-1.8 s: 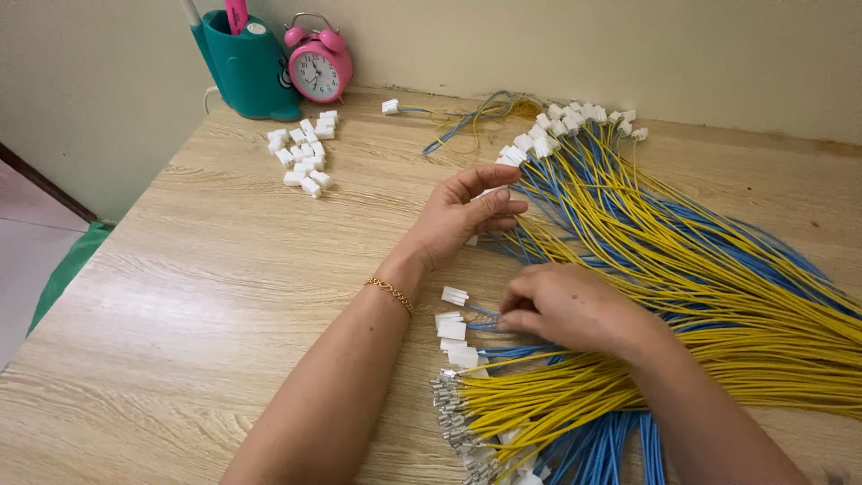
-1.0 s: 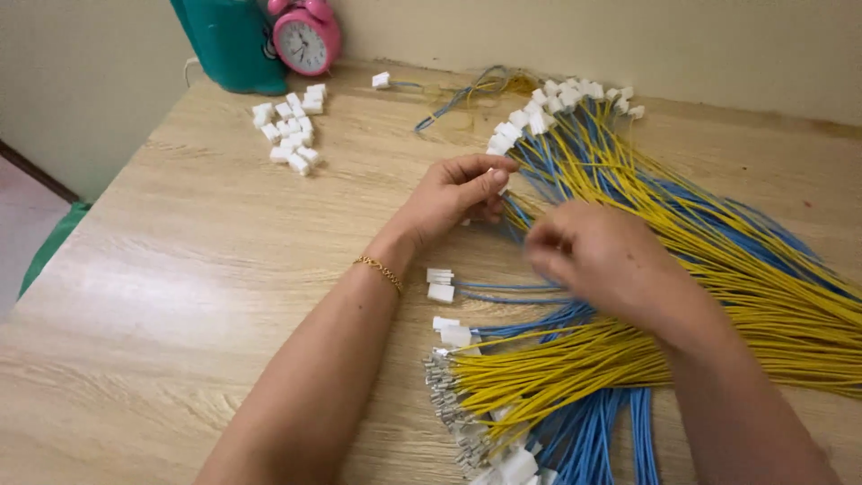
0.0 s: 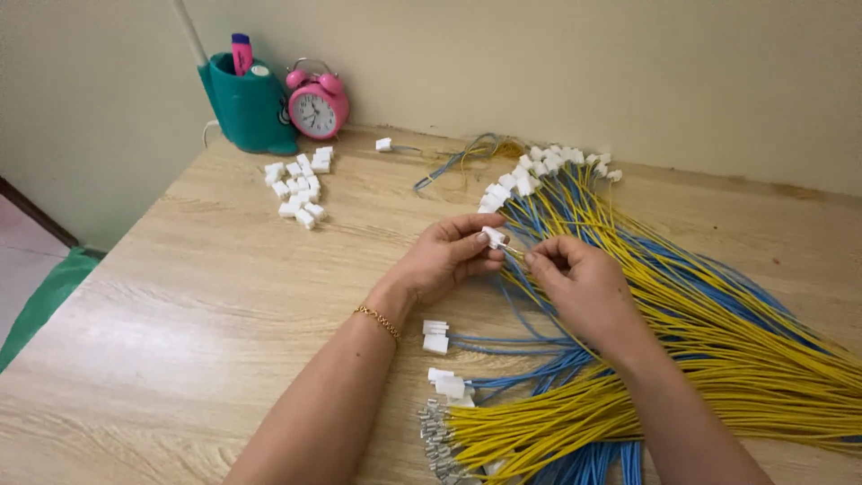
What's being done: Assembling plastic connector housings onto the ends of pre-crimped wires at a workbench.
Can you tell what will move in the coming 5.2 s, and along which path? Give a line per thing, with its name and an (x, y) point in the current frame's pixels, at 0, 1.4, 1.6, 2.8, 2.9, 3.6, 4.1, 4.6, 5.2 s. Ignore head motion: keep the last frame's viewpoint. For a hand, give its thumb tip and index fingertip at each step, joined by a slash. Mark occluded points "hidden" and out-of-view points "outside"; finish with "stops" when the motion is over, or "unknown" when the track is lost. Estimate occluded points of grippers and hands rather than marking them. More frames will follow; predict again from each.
white connector with blue wire: (435, 327) (435, 327) (435, 327) (434, 318) (450, 284) (485, 238) (487, 241) (488, 238) (493, 237)
yellow crimped wire: hidden hidden hidden hidden hidden hidden (491, 405) (491, 339) (521, 255)
left hand: (488, 239)/(500, 223) (499, 244)/(507, 233) (501, 244)/(508, 233) (487, 221)/(495, 209) (483, 216)/(494, 213) (497, 237)/(499, 226) (497, 235)/(499, 225) (494, 234)/(498, 223) (486, 229)/(497, 221)
right hand: (528, 261)/(527, 262) (527, 254)/(527, 260) (525, 257)/(524, 258) (484, 331)/(489, 328) (497, 314)/(503, 311) (503, 401)/(511, 392) (497, 405)/(511, 403) (509, 325)/(507, 345) (536, 264)/(531, 265)

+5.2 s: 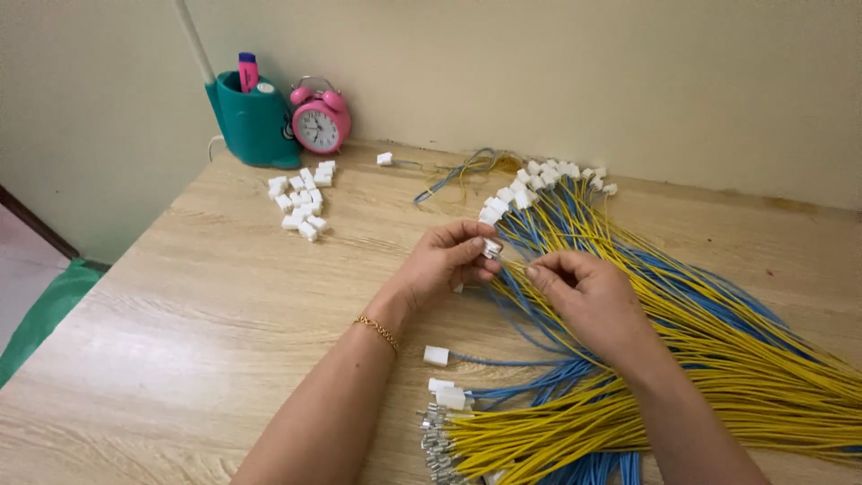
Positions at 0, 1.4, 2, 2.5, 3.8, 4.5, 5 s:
white connector with blue wire: (435, 356) (435, 356) (435, 356) (435, 356) (435, 356) (470, 279) (493, 258)
right hand: (534, 275)/(529, 276) (526, 271)/(527, 270) (530, 270)/(538, 273) (526, 267)/(532, 266) (520, 272)/(524, 258) (503, 314)/(507, 315) (516, 343)/(514, 332)

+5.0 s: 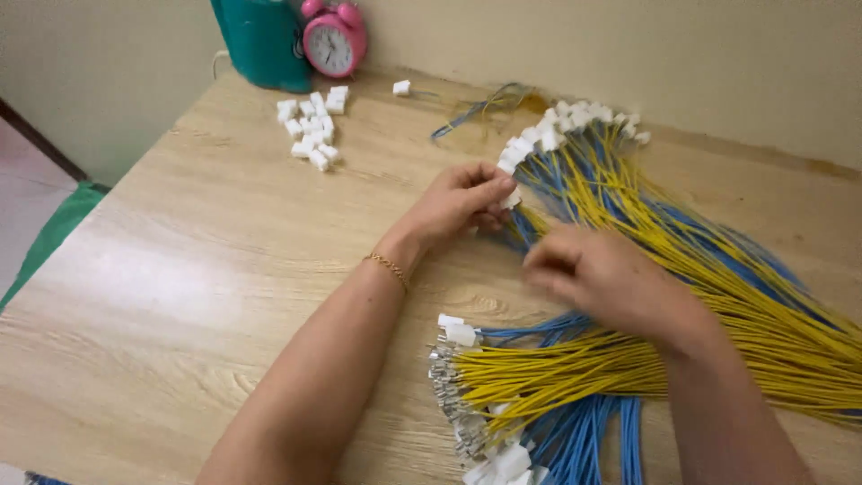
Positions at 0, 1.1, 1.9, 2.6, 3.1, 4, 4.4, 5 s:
white connector with blue wire: (510, 197) (512, 188) (516, 192) (519, 193) (516, 194) (523, 199) stops
yellow crimped wire: hidden (523, 249) (543, 204) (549, 204) (545, 206) (548, 212) (548, 207) (541, 209)
left hand: (510, 181)/(508, 184) (510, 185)/(512, 172) (512, 179)/(516, 174) (515, 180)/(515, 183) (510, 183)/(516, 184) (520, 187)/(517, 186) (525, 193)/(522, 186) (528, 196)/(525, 190)
right hand: (529, 283)/(528, 272) (540, 260)/(526, 259) (555, 210)/(552, 209) (557, 203)/(560, 209) (554, 206)/(557, 211) (554, 216)/(571, 231) (560, 199)/(553, 203) (546, 207)/(541, 211)

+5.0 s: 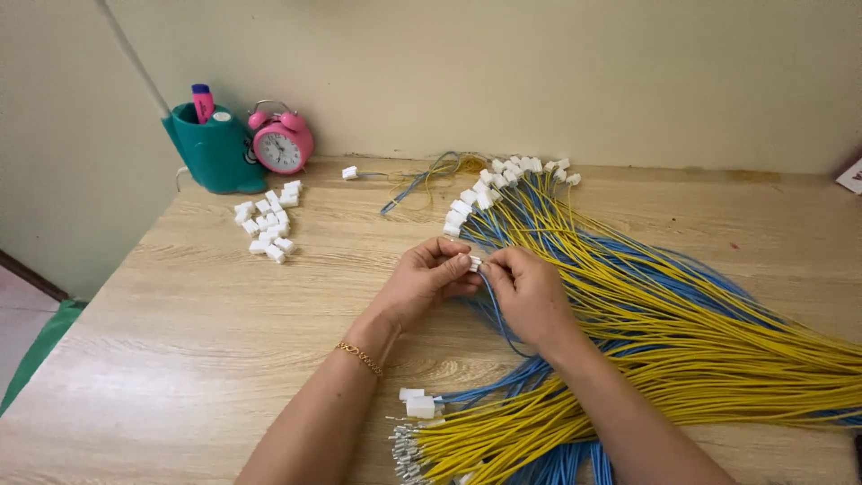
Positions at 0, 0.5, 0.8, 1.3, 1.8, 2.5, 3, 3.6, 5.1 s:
white connector with blue wire: (474, 263) (479, 234) hidden hidden hidden hidden hidden hidden hidden
white connector with blue wire: hidden hidden hidden (405, 316) (409, 316) (423, 329) (429, 297) (435, 263) (439, 256)
yellow crimped wire: hidden hidden hidden hidden (461, 298) (445, 265) (446, 271) (472, 245) (464, 259)
bundle of yellow and blue wires with connectors: (613, 275) (613, 269) (610, 266) (596, 259) stops
left hand: (472, 256)/(470, 250) (482, 227)/(480, 222) (484, 220)/(481, 198) (419, 272)/(426, 267) (426, 343)/(429, 319) (429, 341)/(426, 338) (424, 334)/(434, 321) (435, 263)/(446, 248) (436, 257)/(438, 239)
right hand: (488, 265)/(485, 268) (483, 294)/(488, 235) (491, 244)/(498, 200) (451, 330)/(449, 323) (483, 284)/(480, 297) (459, 272)/(453, 269) (464, 273)/(457, 279) (486, 251)/(479, 255) (476, 256)/(475, 266)

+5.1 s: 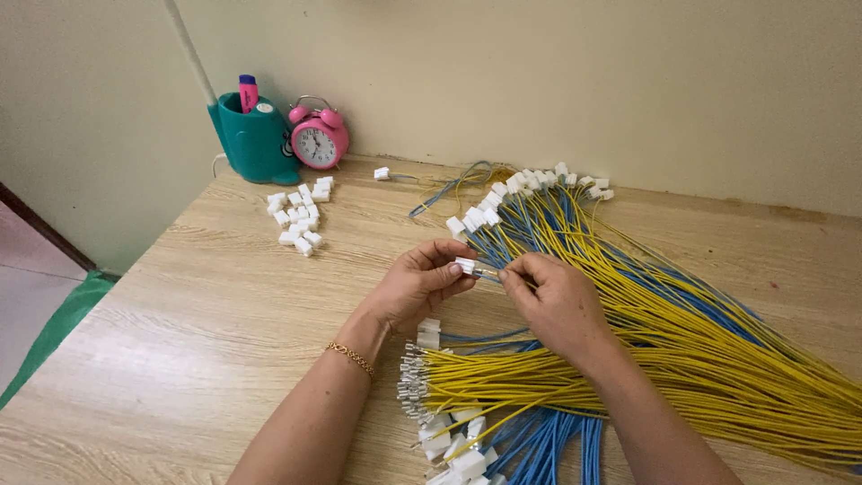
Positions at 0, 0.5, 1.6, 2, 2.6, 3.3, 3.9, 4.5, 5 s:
white connector with blue wire: (466, 267) (466, 267) (479, 269) (464, 254) (457, 248) stops
white connector with blue wire: (428, 326) (428, 326) (428, 326) (428, 326) (440, 304) (465, 279) (464, 277) (461, 273) (459, 269)
yellow crimped wire: hidden hidden hidden hidden hidden hidden hidden (453, 352) (459, 305)
left hand: (464, 268)/(467, 249) (463, 271)/(461, 252) (479, 274)/(484, 247) (455, 262)/(458, 243) (463, 261)/(477, 264) (464, 262)/(470, 263) (462, 261)/(467, 260) (459, 267)/(462, 258) (453, 265)/(461, 256)
right hand: (508, 270)/(504, 280) (509, 274)/(506, 285) (499, 273)/(498, 279) (465, 322)/(464, 322) (473, 315)/(476, 319) (488, 329)/(494, 331) (468, 347)/(478, 348) (462, 343)/(476, 340) (476, 314)/(476, 313)

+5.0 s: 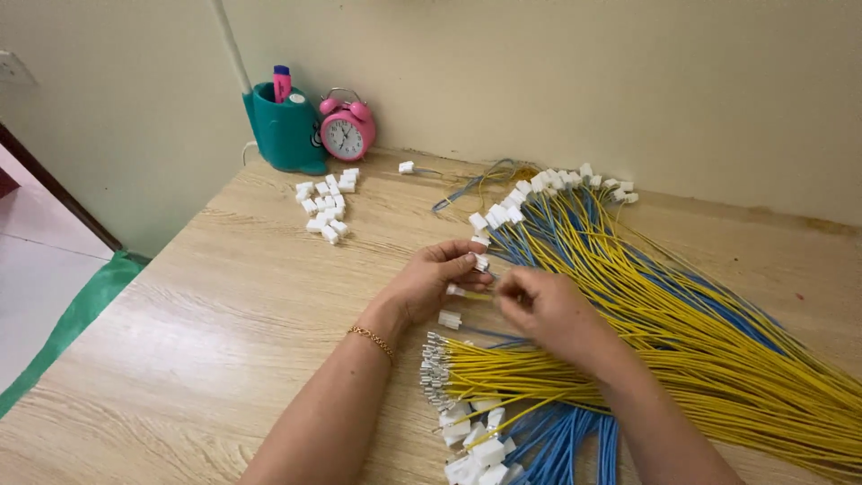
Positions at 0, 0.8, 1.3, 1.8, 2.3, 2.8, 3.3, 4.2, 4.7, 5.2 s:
white connector with blue wire: (481, 263) (485, 262) (486, 265) (497, 272) (481, 248) hidden hidden hidden hidden hidden
white connector with blue wire: (450, 319) (450, 319) (450, 319) (450, 319) (450, 319) (473, 271) (480, 273) (484, 263) stops
yellow crimped wire: (482, 296) (507, 272) (507, 274) (510, 275) (500, 277) hidden hidden hidden hidden hidden
left hand: (476, 259)/(484, 250) (475, 260)/(482, 252) (478, 263)/(483, 255) (491, 267)/(496, 258) (471, 253)/(475, 243) (468, 240)/(477, 239) (481, 260)/(482, 256) stops
right hand: (498, 306)/(499, 305) (518, 276)/(513, 280) (518, 276)/(516, 281) (514, 274)/(513, 279) (487, 325)/(484, 324) (508, 305)/(517, 309) (507, 362)/(516, 351) (530, 279)/(521, 282) (532, 274)/(528, 278) (530, 274)/(526, 274)

